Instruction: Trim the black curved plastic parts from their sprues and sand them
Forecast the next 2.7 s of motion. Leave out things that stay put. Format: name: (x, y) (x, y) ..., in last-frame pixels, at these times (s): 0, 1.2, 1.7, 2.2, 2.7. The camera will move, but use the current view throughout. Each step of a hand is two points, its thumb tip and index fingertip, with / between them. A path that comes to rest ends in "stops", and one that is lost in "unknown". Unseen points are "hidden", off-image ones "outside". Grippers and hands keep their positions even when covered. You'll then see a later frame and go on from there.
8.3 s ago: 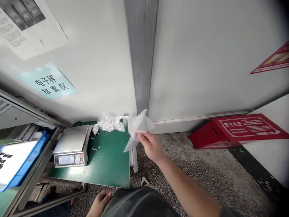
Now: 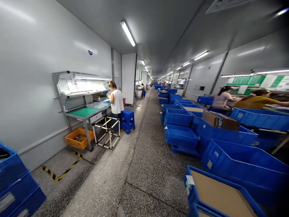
clear plastic bag: hidden hidden hidden (100, 107) (105, 101)

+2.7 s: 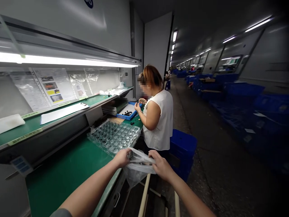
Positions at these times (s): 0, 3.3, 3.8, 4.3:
clear plastic bag: (139, 167) hidden hidden (129, 166)
right hand: (157, 164)/(150, 159) (136, 139)/(135, 138) (133, 138)/(133, 140) (137, 163)/(137, 160)

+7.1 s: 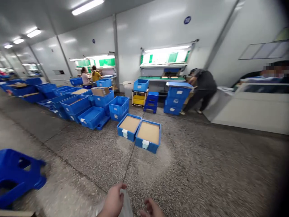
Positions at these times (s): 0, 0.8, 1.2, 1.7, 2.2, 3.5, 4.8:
clear plastic bag: (123, 208) (197, 119) (208, 113) (196, 97) (184, 88) (156, 81) (153, 80)
left hand: (121, 194)/(127, 185) (186, 111)/(187, 111) (199, 108)/(201, 108) (192, 96)/(193, 97) (184, 88)/(183, 88) (155, 80)/(155, 80) (151, 81)/(151, 81)
right hand: (143, 210)/(144, 202) (205, 119)/(208, 122) (215, 114)/(217, 114) unknown

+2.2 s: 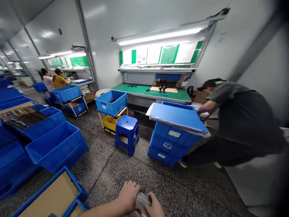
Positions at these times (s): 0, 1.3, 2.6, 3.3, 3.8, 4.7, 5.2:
clear plastic bag: (143, 204) (109, 111) (114, 105) (119, 105) (119, 106) (118, 110) (118, 111)
left hand: (141, 212)/(140, 194) (108, 108)/(108, 109) (111, 104)/(111, 104) (117, 104)/(118, 105) (118, 104)/(117, 105) (116, 108)/(116, 109) (116, 108)/(116, 110)

